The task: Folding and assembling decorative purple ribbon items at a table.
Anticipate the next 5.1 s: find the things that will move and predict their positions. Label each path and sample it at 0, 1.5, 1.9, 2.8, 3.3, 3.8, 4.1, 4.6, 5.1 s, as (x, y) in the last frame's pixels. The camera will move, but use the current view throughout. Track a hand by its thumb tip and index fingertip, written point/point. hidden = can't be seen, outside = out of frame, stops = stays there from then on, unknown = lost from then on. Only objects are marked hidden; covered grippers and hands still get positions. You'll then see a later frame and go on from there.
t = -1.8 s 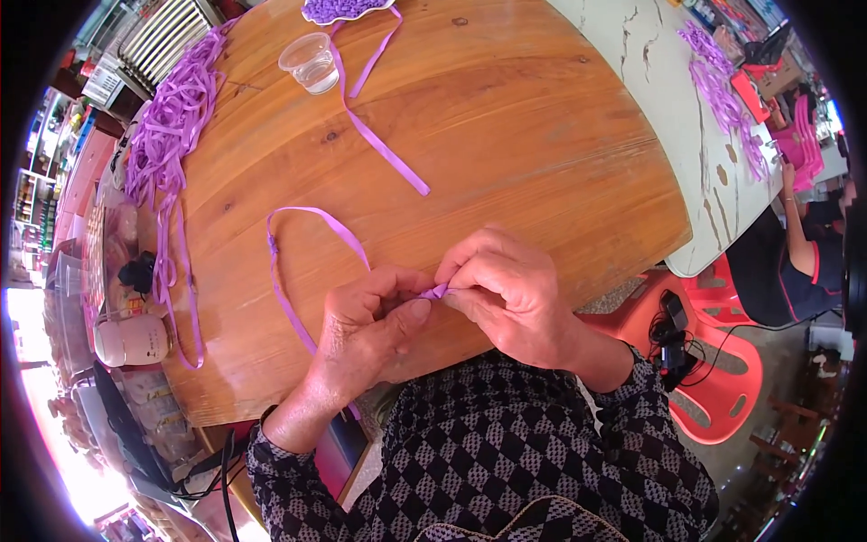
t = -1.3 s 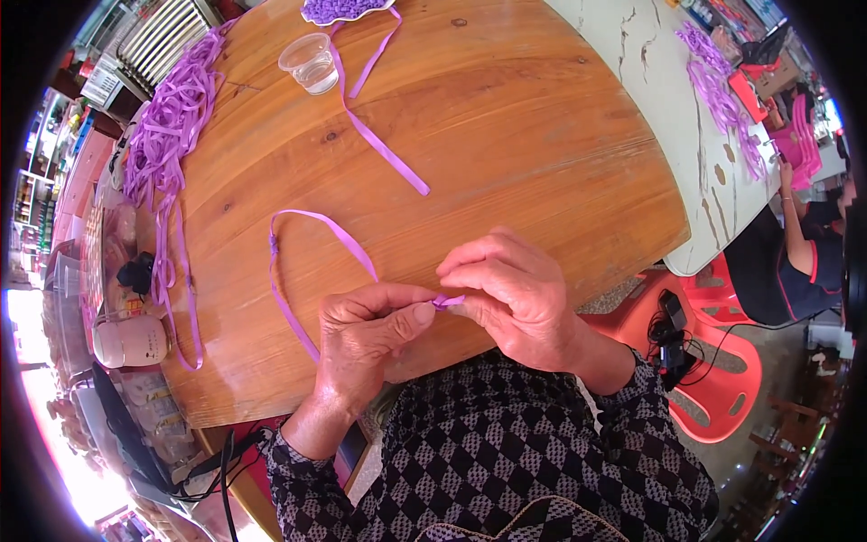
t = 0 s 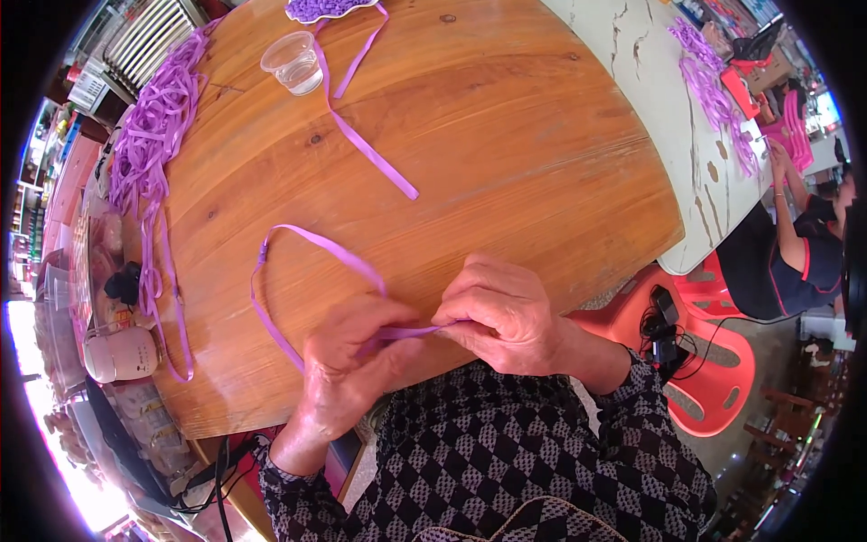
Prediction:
left hand: (419, 340)/(410, 321) (420, 345)/(424, 349) (431, 348)/(432, 332) (421, 340)/(427, 327) (420, 336)/(422, 331) (415, 331)/(409, 320) (417, 340)/(415, 329) (416, 338)/(408, 331) (412, 336)/(405, 333)
right hand: (442, 325)/(447, 316) (456, 345)/(457, 333) (449, 343)/(455, 327) (450, 334)/(455, 324) (446, 330)/(445, 314) (446, 322)/(445, 322) (442, 329)/(444, 324) (435, 335)/(429, 333) (433, 336)/(429, 334)

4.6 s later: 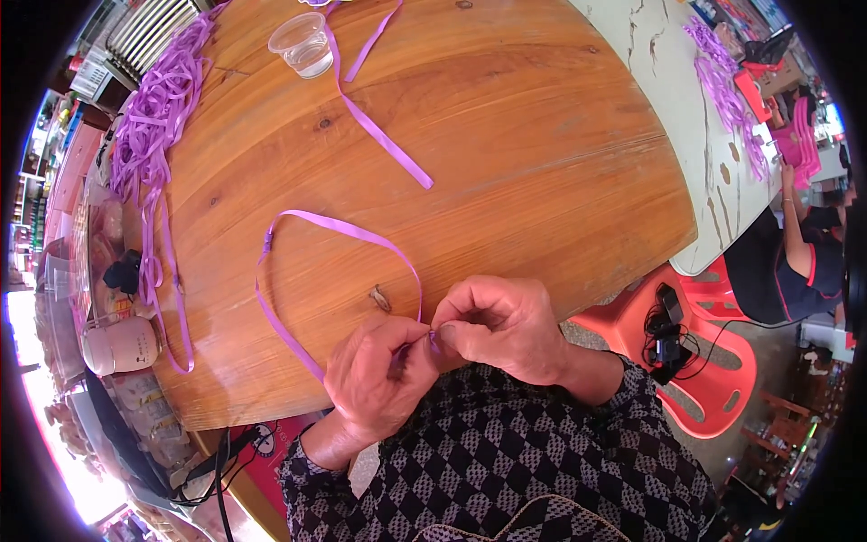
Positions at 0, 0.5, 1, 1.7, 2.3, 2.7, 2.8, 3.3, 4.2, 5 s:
left hand: (427, 334)/(419, 328) (423, 331)/(416, 329) (418, 324)/(409, 323) (412, 319)/(410, 319) (411, 337)/(411, 333) (413, 337)/(413, 341) (413, 338)/(415, 339) (408, 344)/(415, 344) (415, 336)/(426, 347) (423, 350)/(421, 344)
right hand: (446, 332)/(441, 330) (445, 332)/(441, 330) (446, 324)/(440, 316) (445, 322)/(440, 316) (445, 325)/(445, 328) (439, 329)/(440, 329) (439, 335)/(442, 331) (435, 338)/(438, 334) (447, 327)/(441, 333) (430, 367)/(423, 332)

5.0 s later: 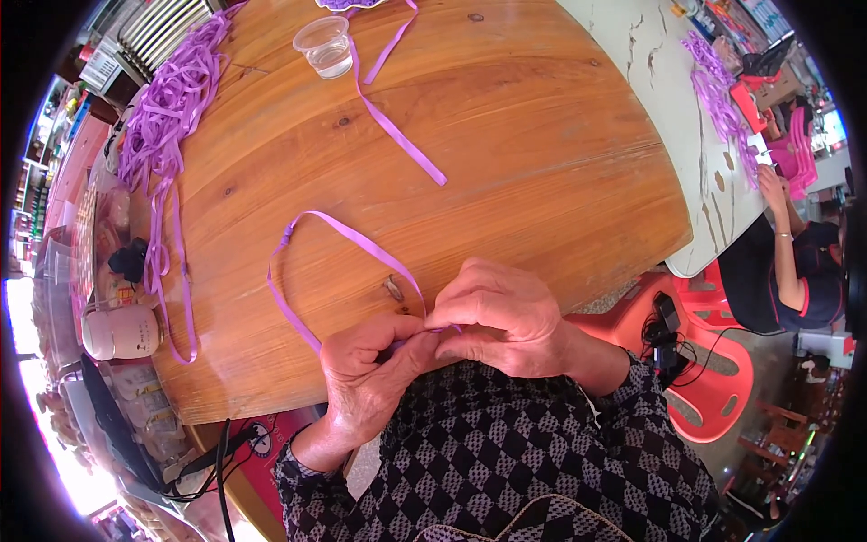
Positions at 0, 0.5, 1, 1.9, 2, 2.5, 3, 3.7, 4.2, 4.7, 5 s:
purple ribbon: (289, 233) (288, 234) (287, 235) (282, 238) (282, 237) (318, 280) (307, 304) (366, 282) (437, 341) (427, 315) (429, 326)
left hand: (432, 338)/(430, 334) (433, 353)/(425, 351) (435, 363)/(427, 355) (410, 363)/(400, 357) (356, 361)/(349, 352) (196, 312)/(184, 286) (279, 270)/(309, 260) (341, 294)/(370, 296) (455, 354)/(457, 333) (435, 328)/(425, 292) (448, 342)/(423, 264)
right hand: (439, 355)/(435, 318) (461, 336)/(461, 331) (461, 346)/(469, 336) (475, 311)/(468, 299) (420, 356)/(404, 334) (296, 230)/(290, 223) (341, 314)/(337, 303) (461, 286)/(457, 275) (477, 320)/(468, 311) (452, 302)/(445, 297) (455, 293)/(448, 282)

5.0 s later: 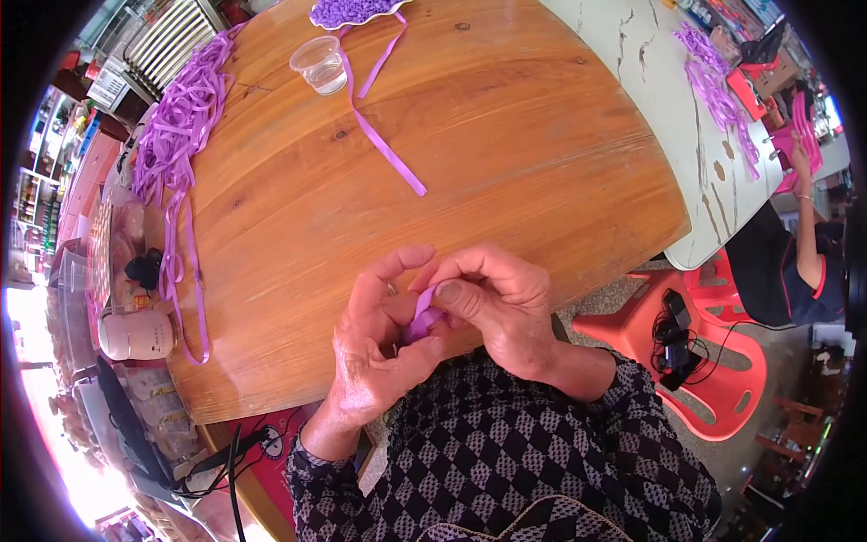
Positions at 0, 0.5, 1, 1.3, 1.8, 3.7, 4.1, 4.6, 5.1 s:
purple ribbon: (421, 317) (416, 305) (427, 319) (431, 313) (428, 328) (447, 270) (436, 288) (403, 284) (446, 301)
left hand: (440, 333)/(416, 260) (432, 322)/(417, 266) (425, 321)/(426, 285) (421, 312)/(420, 295) (418, 313)/(426, 317) (416, 255)/(424, 192) (434, 290)/(437, 272) (400, 300)/(389, 253) (441, 303)/(436, 304)
right hand: (445, 285)/(438, 275) (443, 277)/(437, 276) (448, 286)/(435, 289) (443, 299)/(424, 293) (443, 325)/(438, 307) (462, 268)/(463, 265) (462, 296)/(465, 290) (463, 307)/(471, 301) (465, 300)/(474, 296)

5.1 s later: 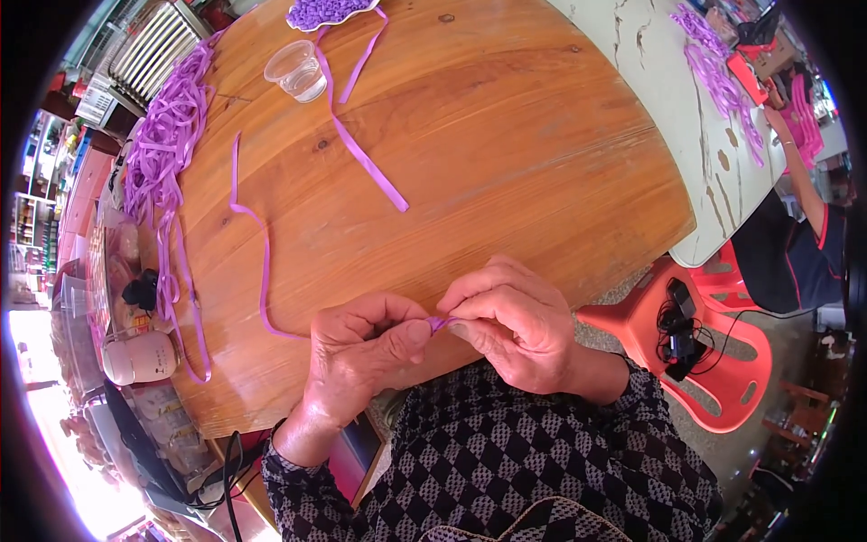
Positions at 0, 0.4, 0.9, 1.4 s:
right hand: (456, 320)/(465, 318) (445, 332)/(449, 304) (448, 325)/(453, 308) (452, 349)/(438, 315)

